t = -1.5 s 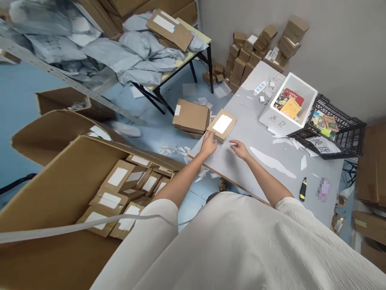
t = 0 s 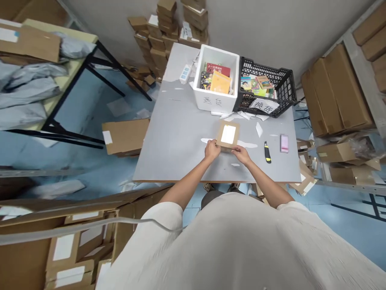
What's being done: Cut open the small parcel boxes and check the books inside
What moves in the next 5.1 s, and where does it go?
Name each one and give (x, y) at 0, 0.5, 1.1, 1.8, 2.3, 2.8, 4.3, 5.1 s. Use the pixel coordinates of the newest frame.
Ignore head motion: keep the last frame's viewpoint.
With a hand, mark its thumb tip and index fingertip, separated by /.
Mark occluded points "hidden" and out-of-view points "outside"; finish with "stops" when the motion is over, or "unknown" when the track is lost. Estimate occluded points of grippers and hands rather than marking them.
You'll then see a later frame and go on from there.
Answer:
small cardboard parcel with white labels: (228, 136) (236, 141) (236, 143) (235, 148) (238, 145) (238, 148) (236, 151) (240, 148)
left hand: (217, 146)/(219, 141) (228, 152)/(226, 146) (231, 158)/(232, 153) (225, 148)/(224, 140) (229, 141)/(224, 133) (228, 147)/(224, 142) (226, 146)/(222, 140) (228, 148)/(225, 145)
right hand: (231, 151)/(231, 150) (244, 154)/(243, 150) (242, 143)/(244, 131) (249, 148)/(249, 142) (252, 141)/(257, 134) (251, 148)/(253, 147) (248, 147)/(249, 142) (253, 149)/(254, 151)

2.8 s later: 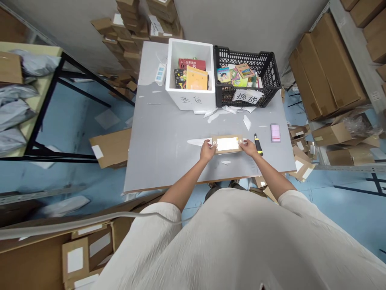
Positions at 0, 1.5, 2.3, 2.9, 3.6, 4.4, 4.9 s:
small cardboard parcel with white labels: (227, 145) (225, 148) (229, 145) (225, 144) (205, 144) (235, 140) (230, 137)
left hand: (216, 145)/(211, 141) (214, 145)/(209, 139) (216, 147)/(213, 144) (215, 146)/(217, 144) (195, 148)/(194, 146) (225, 144)/(227, 140) (233, 139)/(233, 137)
right hand: (239, 143)/(242, 142) (235, 143)/(238, 137) (241, 144)/(243, 146) (242, 142)/(238, 141) (213, 147)/(216, 143) (243, 144)/(244, 140) (240, 137)/(239, 136)

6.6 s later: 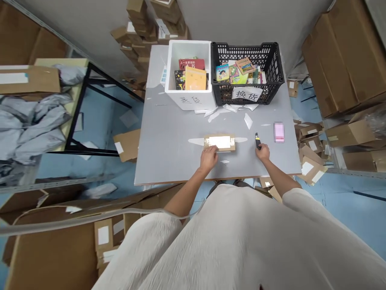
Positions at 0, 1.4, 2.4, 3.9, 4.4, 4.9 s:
black and yellow utility knife: (258, 143) (242, 136) (217, 142) (224, 141) (242, 141) (250, 144)
left hand: (215, 154)/(219, 149) (216, 157)/(222, 150) (213, 159)/(218, 149) (213, 158)/(217, 148) (213, 157)/(217, 148) (222, 152)/(226, 144)
right hand: (257, 149)/(258, 146) (243, 136)/(244, 135) (221, 142)/(220, 141) (230, 141)/(230, 141) (248, 142)/(248, 142) (257, 145)/(254, 144)

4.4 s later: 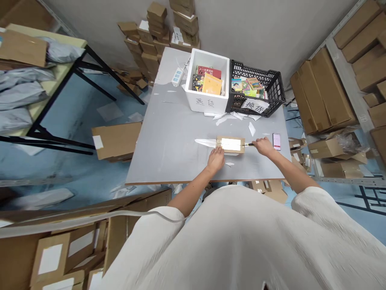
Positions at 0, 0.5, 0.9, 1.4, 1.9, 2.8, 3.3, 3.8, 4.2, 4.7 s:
black and yellow utility knife: (251, 144) (257, 148) (255, 150) (248, 146) (251, 153) (253, 153) (254, 153) (249, 152) (251, 150) (253, 145)
left hand: (221, 158)/(225, 150) (230, 153)/(233, 147) (232, 153)/(235, 147) (230, 153)/(235, 148) (231, 154)/(234, 149) (232, 153)/(236, 147) (231, 146)/(236, 138) (232, 147)/(236, 139) stops
right hand: (256, 146)/(254, 146) (262, 149)/(259, 148) (259, 151)/(255, 150) (253, 146)/(248, 146) (251, 152)/(251, 156) unknown

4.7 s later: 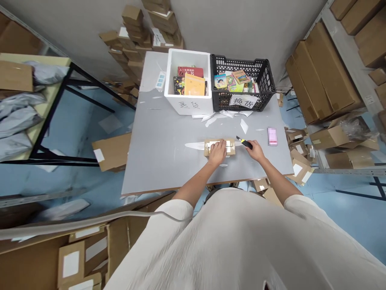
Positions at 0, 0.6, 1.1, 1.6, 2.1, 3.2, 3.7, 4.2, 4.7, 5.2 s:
black and yellow utility knife: (245, 143) (230, 142) (235, 147) (237, 145) (238, 150) (237, 148) (235, 150) (241, 150) (239, 153) (238, 153)
left hand: (225, 150)/(226, 142) (214, 153)/(215, 150) (222, 149)/(218, 144) (220, 157)/(227, 144) (224, 158)/(226, 149) (223, 159)/(227, 151) (224, 158)/(228, 151) (224, 156)/(226, 145) (219, 152)/(223, 140) (220, 153)/(224, 141)
right hand: (246, 147)/(245, 141) (231, 146)/(229, 141) (233, 151)/(232, 148) (235, 147)/(236, 146) (235, 151)/(235, 151) (241, 147)/(238, 148) (240, 150)/(237, 150) (243, 150)/(241, 151) (241, 155)/(238, 150) (240, 155)/(237, 150)

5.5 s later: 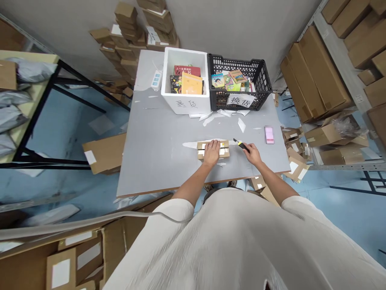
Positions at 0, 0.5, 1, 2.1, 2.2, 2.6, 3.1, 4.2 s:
small cardboard parcel with white labels: (213, 150) (215, 149) (217, 150) (221, 149) (221, 149) (223, 150) (222, 147) (222, 147)
black and yellow utility knife: (242, 145) (232, 144) (231, 142) (237, 143) (238, 141) (238, 138) (230, 138) (221, 144)
left hand: (217, 151)/(221, 140) (216, 156)/(212, 143) (208, 155)/(204, 145) (209, 155)/(204, 143) (209, 153)/(204, 143) (207, 150)/(209, 145) (216, 155)/(218, 154) (212, 155)/(217, 153)
right hand: (242, 150)/(241, 144) (233, 148)/(233, 145) (231, 146)/(231, 144) (237, 145)/(237, 145) (238, 144)/(237, 144) (238, 141)/(238, 141) (232, 139)/(231, 140) (220, 144)/(222, 146)

